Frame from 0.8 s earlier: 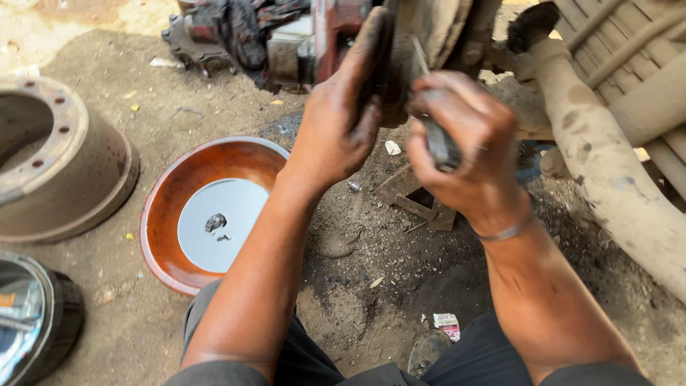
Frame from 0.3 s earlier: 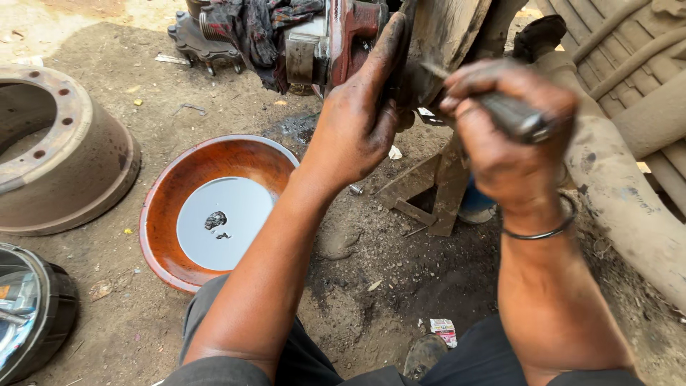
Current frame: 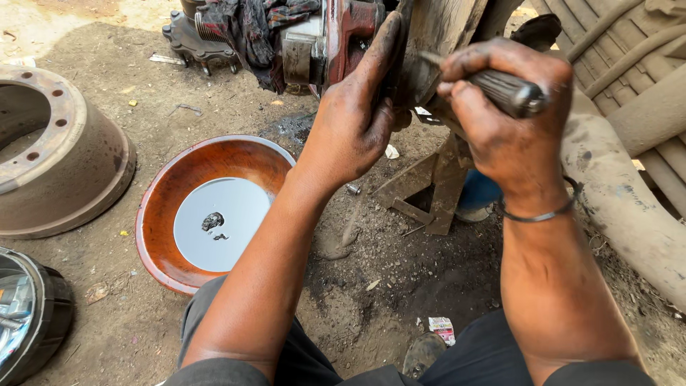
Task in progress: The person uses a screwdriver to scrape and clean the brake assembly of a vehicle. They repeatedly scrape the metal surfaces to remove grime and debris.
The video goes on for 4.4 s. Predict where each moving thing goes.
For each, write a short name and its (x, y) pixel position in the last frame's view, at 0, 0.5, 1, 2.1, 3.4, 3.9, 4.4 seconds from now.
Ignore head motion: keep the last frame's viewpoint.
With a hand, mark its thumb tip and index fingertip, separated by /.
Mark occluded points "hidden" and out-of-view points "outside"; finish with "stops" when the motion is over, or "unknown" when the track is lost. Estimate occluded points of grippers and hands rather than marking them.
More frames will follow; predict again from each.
black-handled screwdriver: (491, 86) (503, 87) (475, 78) (477, 82) (512, 150) (545, 118) (533, 112)
brake and wheel hub assembly: (352, 45) (352, 45) (352, 45) (352, 45) (352, 45) (348, 29) (320, 35)
left hand: (382, 103)/(383, 23) (379, 99)/(381, 19) (380, 99)/(383, 17) (382, 101)/(386, 20) (493, 103)/(492, 122) (462, 3)/outside outside
right hand: (466, 68)/(449, 66) (463, 79)/(450, 76) (453, 74)/(441, 65) (457, 84)/(443, 74) (514, 187)/(546, 141) (540, 126)/(547, 92) (525, 126)/(536, 84)

